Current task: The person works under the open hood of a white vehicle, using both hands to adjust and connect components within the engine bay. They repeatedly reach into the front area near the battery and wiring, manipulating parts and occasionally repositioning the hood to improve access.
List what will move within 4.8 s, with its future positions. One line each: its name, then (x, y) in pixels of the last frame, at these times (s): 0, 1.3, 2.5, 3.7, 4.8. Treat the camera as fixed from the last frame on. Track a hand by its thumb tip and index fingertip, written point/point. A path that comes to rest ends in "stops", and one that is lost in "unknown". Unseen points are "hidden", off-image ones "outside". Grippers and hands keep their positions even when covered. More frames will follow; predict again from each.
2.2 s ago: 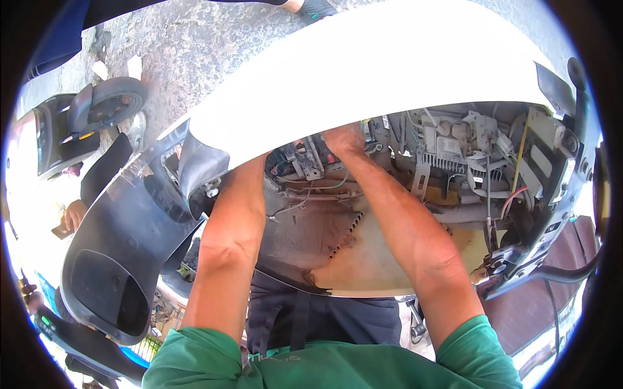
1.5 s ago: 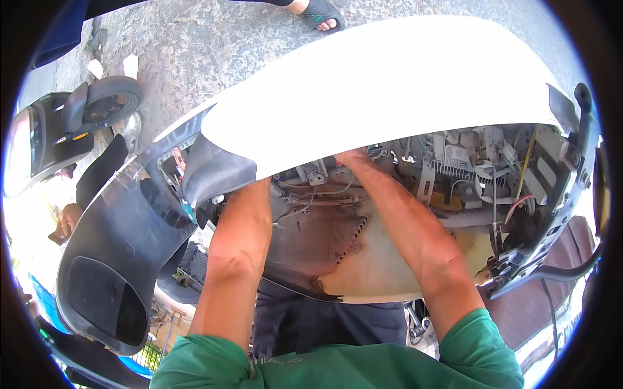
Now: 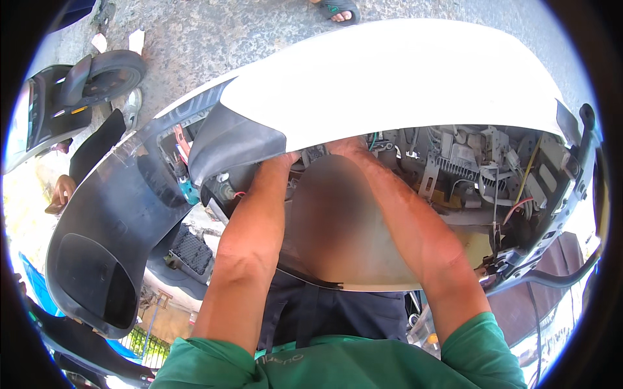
black battery: (313, 153) (346, 137) stops
left hand: (277, 107)/(293, 110) (348, 98)/(343, 87) (352, 101)/(351, 91) (350, 101)/(343, 89) (339, 89)/(320, 76)
right hand: (317, 130)/(322, 125) (352, 95)/(363, 82) (354, 94)/(371, 87) (356, 91)/(367, 84) (359, 77)/(359, 81)

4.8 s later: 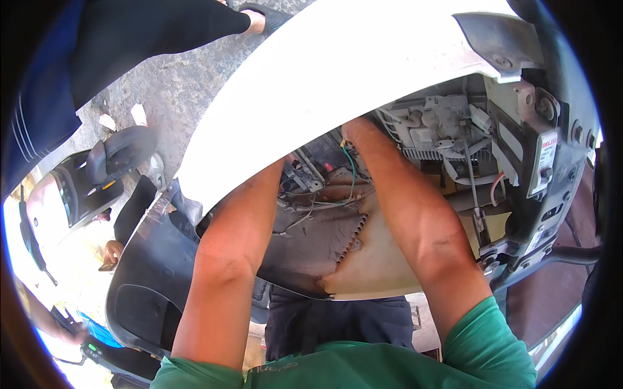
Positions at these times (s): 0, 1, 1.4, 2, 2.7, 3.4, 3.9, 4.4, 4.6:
pink metal battery hold-down strap: hidden (296, 153) (300, 155) (309, 131) (308, 133) (303, 155) (303, 155) (306, 134) (306, 136)
black battery: (323, 153) (323, 153) (323, 153) (323, 153) (323, 153) (319, 152) (308, 144) (310, 154) (311, 157)
left hand: (315, 106)/(297, 99) (327, 108)/(309, 107) (323, 112)/(307, 102) (325, 110)/(307, 102) (320, 110)/(307, 98) (286, 128)/(298, 140) (273, 142)/(281, 146) stops
right hand: (329, 87)/(336, 89) (317, 122)/(332, 117) (335, 139)/(340, 140) (335, 140)/(339, 136) (337, 147)/(353, 121) (324, 158)/(338, 153) (303, 158)/(324, 137) (306, 135)/(308, 117) (306, 136)/(306, 118)

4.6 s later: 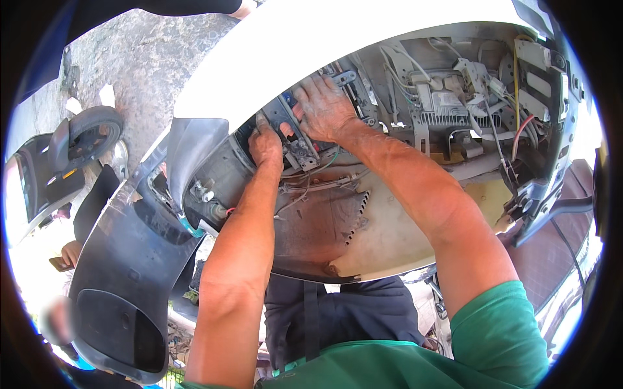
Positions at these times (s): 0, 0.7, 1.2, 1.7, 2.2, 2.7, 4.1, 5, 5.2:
pink metal battery hold-down strap: (297, 111) (301, 111) (304, 110) (308, 103) (307, 105) (306, 106) (308, 113) (306, 107) (307, 106)
black battery: (306, 130) (314, 128) (316, 128) (314, 119) (313, 120) (312, 120) (319, 127) stops
left hand: (256, 118)/(265, 126) (260, 118)/(268, 134) (260, 119)/(267, 135) (258, 113)/(264, 120) (258, 115)/(270, 119) (252, 108)/(272, 106) (259, 120)/(280, 118) (258, 118)/(276, 115) (256, 116)/(265, 117)
right hand: (300, 109)/(301, 89) (314, 109)/(307, 87) (319, 108)/(312, 89) (324, 72)/(337, 64) (321, 75)/(336, 67) (321, 78)/(334, 73) (322, 76)/(336, 71) (326, 91)/(345, 73) (327, 92)/(350, 76)

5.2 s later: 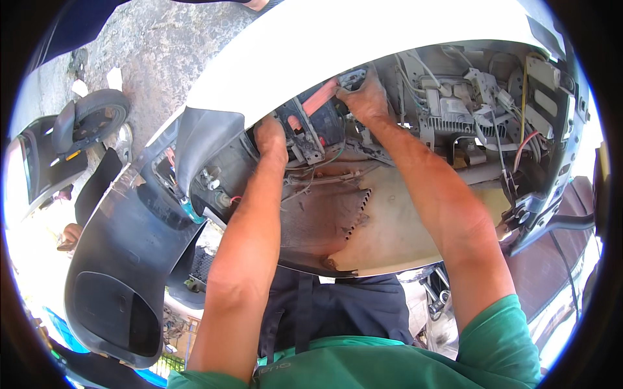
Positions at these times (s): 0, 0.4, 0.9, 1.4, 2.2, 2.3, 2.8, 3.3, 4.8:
pink metal battery hold-down strap: (315, 101) (329, 90) (326, 76) (326, 73) (326, 76) (326, 77) (325, 78) (326, 75) (312, 98)
left hand: (264, 107)/(273, 109) (327, 103)/(322, 82) (327, 89)/(318, 76) (326, 91)/(316, 78) (337, 88)/(326, 78) (336, 90)/(327, 79) (329, 84)/(318, 73) (328, 88)/(319, 75) (261, 100)/(277, 101)
right hand: (336, 89)/(360, 75) (338, 95)/(358, 77) (338, 97)/(347, 85) (336, 91)/(344, 75) (332, 75)/(342, 65) (332, 74)/(345, 64) (328, 69)/(342, 59) (330, 71)/(344, 60) (312, 137)/(340, 128)

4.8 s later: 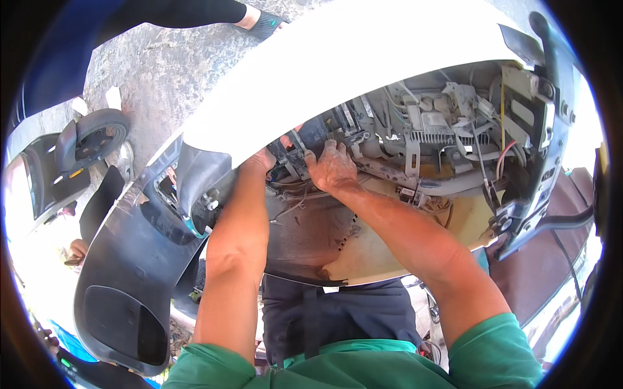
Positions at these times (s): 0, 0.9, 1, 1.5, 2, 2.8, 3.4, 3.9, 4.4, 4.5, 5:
pink metal battery hold-down strap: (291, 134) (291, 134) (291, 134) (291, 134) (291, 134) (291, 134) (291, 134) (304, 126) (318, 96) (319, 95) hidden
black battery: (311, 135) hidden hidden hidden hidden (305, 129) (314, 130) (313, 132) (322, 140) stops
left hand: (258, 118)/(273, 119) (258, 121)/(278, 121) (253, 125)/(273, 124) (252, 124)/(272, 123) (247, 129)/(266, 127) (256, 124)/(271, 122) (259, 121)/(273, 126) (287, 116)/(269, 109) (322, 106)/(316, 90) (321, 105)/(316, 89) (324, 113)/(322, 92)
right hand: (306, 153)/(334, 144) (303, 147)/(308, 130) (300, 154)/(305, 135) (301, 161)/(309, 138) (297, 163)/(305, 136) (304, 150)/(322, 111) (302, 134)/(331, 112) (310, 131)/(333, 116) (331, 118)/(339, 114) (344, 110)/(358, 97) (328, 106)/(337, 80)

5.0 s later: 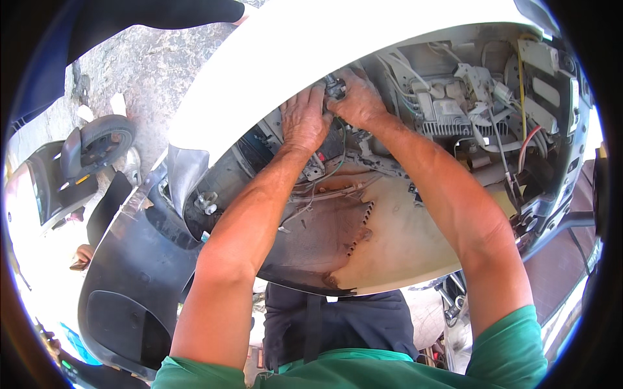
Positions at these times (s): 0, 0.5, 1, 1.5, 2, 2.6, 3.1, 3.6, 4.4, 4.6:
black battery: (331, 141) (331, 141) (331, 141) (331, 141) (331, 141) (331, 141) (331, 141) (331, 141) (314, 122) (314, 125)
left hand: (325, 109)/(322, 86) (320, 104)/(319, 91) (323, 109)/(319, 96) (322, 98)/(311, 91) (326, 88)/(317, 77) (325, 92)/(310, 82) (319, 85)/(307, 76) (317, 91)/(304, 78) (256, 129)/(272, 141) (250, 130)/(280, 133)
right hand: (329, 101)/(338, 72) (321, 89)/(335, 78) (323, 94)/(339, 82) (320, 88)/(333, 75) (319, 76)/(332, 65) (328, 81)/(345, 73) (318, 76)/(338, 66) (318, 79)/(340, 72) stops

